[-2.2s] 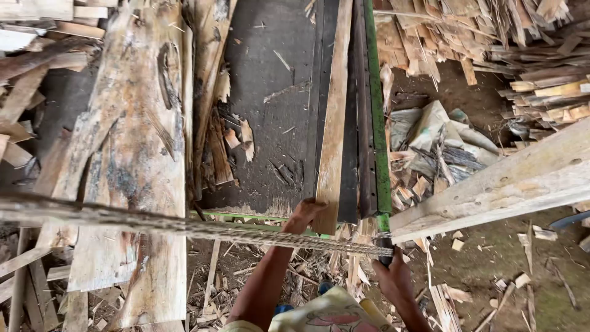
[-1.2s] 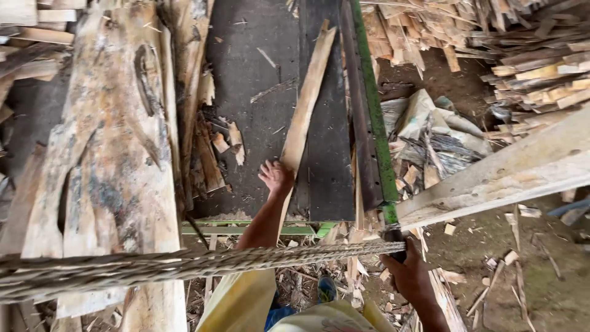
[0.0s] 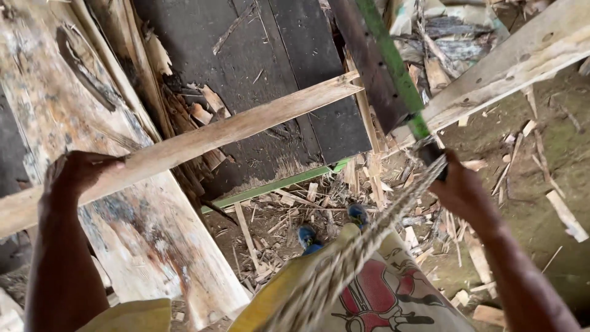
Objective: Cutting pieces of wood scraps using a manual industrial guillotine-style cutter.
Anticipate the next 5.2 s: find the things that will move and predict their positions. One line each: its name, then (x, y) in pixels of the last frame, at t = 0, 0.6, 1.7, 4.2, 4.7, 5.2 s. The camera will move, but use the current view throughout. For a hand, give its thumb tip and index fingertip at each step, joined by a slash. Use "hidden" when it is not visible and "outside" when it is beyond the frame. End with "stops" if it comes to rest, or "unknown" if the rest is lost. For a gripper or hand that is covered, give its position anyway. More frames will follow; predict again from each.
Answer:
narrow pale wood strip: (157, 159) (146, 175) (250, 132) outside stops
green cutter blade lever with black handle: (383, 55) (361, 54) (372, 32) hidden hidden outside
wide wood veneer sheet with dark stains: (101, 148) (101, 148) (101, 148) (101, 148) (103, 180) (100, 208)
left hand: (117, 164)/(115, 165) (122, 179)/(123, 181) (282, 240)/(273, 229) (223, 230)/(186, 231) (186, 246)/(196, 244) (153, 279)/(152, 268)
right hand: (431, 175)/(432, 154) (405, 176)/(415, 162) (415, 170)/(425, 155) unknown

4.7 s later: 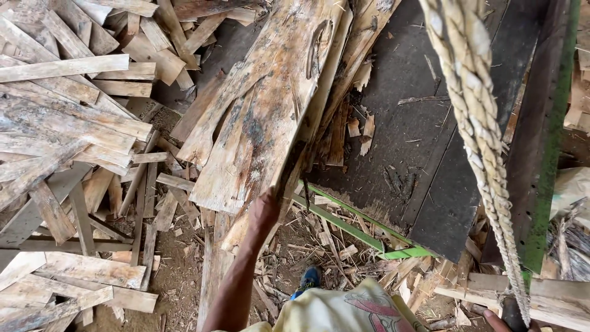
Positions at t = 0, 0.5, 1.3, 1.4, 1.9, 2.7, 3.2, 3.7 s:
green cutter blade lever with black handle: hidden (546, 159) (557, 154) (559, 156) (549, 160) (551, 194) outside (545, 207)
wide wood veneer sheet with dark stains: (272, 111) (260, 122) (338, 152) (338, 150) (341, 152) (464, 144) (528, 200) (430, 165)
left hand: (272, 191)/(274, 197) (248, 186)/(251, 180) (315, 228)/(301, 207) (312, 227)/(301, 213) (336, 218)/(330, 215) (385, 241)/(383, 246) (388, 237)/(397, 227) (352, 228)/(362, 221)

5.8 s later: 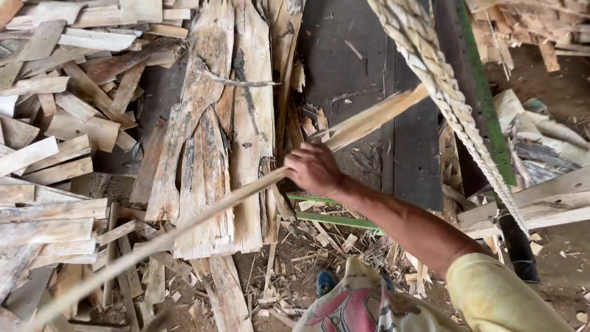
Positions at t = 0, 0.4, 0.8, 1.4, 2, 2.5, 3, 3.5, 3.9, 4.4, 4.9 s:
green cutter blade lever with black handle: (475, 97) (475, 97) (475, 97) (475, 97) (475, 97) (475, 97) (475, 97) (475, 97) (475, 97) (466, 102) (461, 110)
wide wood veneer sheet with dark stains: (267, 180) (205, 137) (312, 129) (330, 151) (326, 147) (359, 143) (376, 149) (392, 153) (393, 153) (390, 145) (392, 142)
left hand: (235, 310)/(213, 291) (303, 223)/(289, 208) (321, 206)/(314, 215) (319, 191)/(316, 189) (316, 199)/(314, 189) (328, 205)/(329, 194) (342, 201)/(340, 195) (349, 255)/(350, 244) (349, 241)/(349, 243) (356, 225)/(355, 225) (360, 215)/(358, 217)
right hand: (278, 171)/(293, 169) (269, 122)/(281, 126) (348, 109)/(365, 120) (403, 208)/(401, 217) (391, 214)/(382, 212) (417, 231)/(421, 229) (415, 251)/(431, 250) (445, 249)/(455, 246) (472, 253)/(462, 244) (466, 243)/(474, 229) (476, 237)/(482, 231)

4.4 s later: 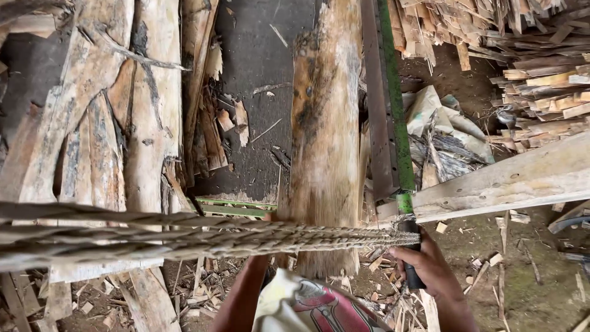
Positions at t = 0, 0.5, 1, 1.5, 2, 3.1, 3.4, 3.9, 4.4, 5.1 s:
green cutter blade lever with black handle: (391, 111) (387, 117) (377, 120) (379, 135) (381, 144) (392, 134) (390, 134) (384, 145) (395, 147) (402, 141)
wide wood veneer sheet with dark stains: (325, 138) (327, 137) (326, 128) (330, 126) (337, 133) (330, 121) (333, 124) (330, 129) (317, 132) (308, 126)
left hand: (294, 224)/(292, 224) (296, 215)/(294, 218) (298, 197)/(296, 199) (303, 192)/(294, 193) (302, 185)/(299, 188) (301, 166)/(298, 168) (305, 168)/(301, 167) (303, 165)/(299, 169) (284, 181)/(276, 183) (337, 206)/(317, 182)
right hand: (391, 250)/(399, 232) (400, 242)/(406, 233) (391, 256)/(397, 243) (383, 259)/(393, 244) (371, 254)/(379, 247) (398, 254)/(406, 239) (394, 255)/(405, 244) (375, 252)/(386, 245) (392, 261)/(397, 249) (388, 258)/(396, 248)

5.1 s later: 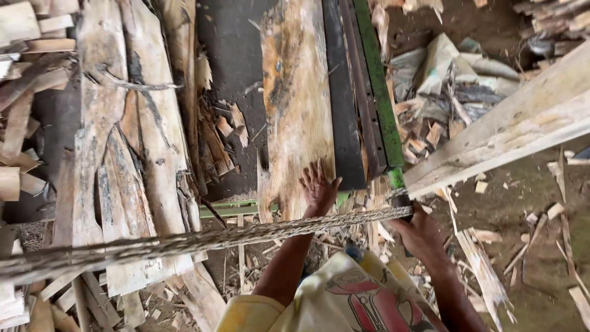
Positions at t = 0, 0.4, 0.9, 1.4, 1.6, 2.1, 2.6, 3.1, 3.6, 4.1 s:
green cutter blade lever with black handle: (374, 97) (366, 78) (369, 79) (379, 81) (381, 76) (378, 81) stops
wide wood veneer sheet with dark stains: (298, 106) (292, 102) (281, 98) (271, 114) (266, 118) (260, 125) (312, 122) (338, 131) (343, 133) (352, 135)
left hand: (340, 179)/(318, 159) (328, 172)/(315, 153) (297, 170)/(294, 152) (251, 179)/(245, 157) (238, 187)/(231, 175) (241, 171)/(242, 171) (291, 174)/(288, 164) (317, 200)/(322, 200) (329, 197)/(329, 195) (347, 193)/(342, 186)

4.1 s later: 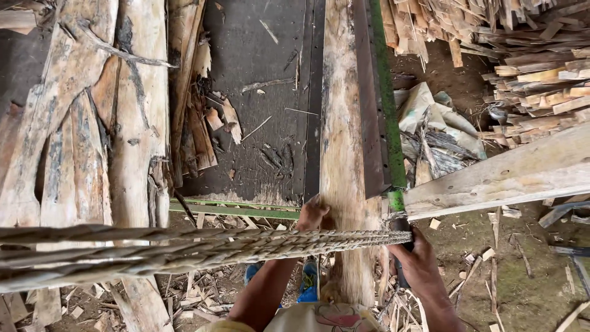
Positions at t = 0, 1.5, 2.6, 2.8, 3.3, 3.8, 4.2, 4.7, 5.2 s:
green cutter blade lever with black handle: (383, 106) (363, 115) (367, 140) (369, 146) (389, 153) (412, 145) stops
wide wood veneer sheet with dark stains: (344, 148) (344, 136) (341, 140) (345, 147) (338, 154) (329, 156) (329, 150) (324, 149) (313, 134)
left hand: (329, 205)/(325, 196) (336, 188)/(329, 181) (331, 191)/(332, 163) (333, 192)/(332, 163) (328, 190)/(322, 177) (328, 191)/(324, 189) (333, 194)/(328, 192) (326, 198)/(324, 198) (320, 207)/(317, 207)
right hand: (386, 242)/(391, 232) (369, 247)/(376, 232) (372, 245)/(368, 243) (359, 247)/(365, 241) (396, 249)/(386, 237) (344, 261)/(339, 260) (350, 252)/(347, 253) (361, 242)/(359, 243) (361, 245)/(369, 245)

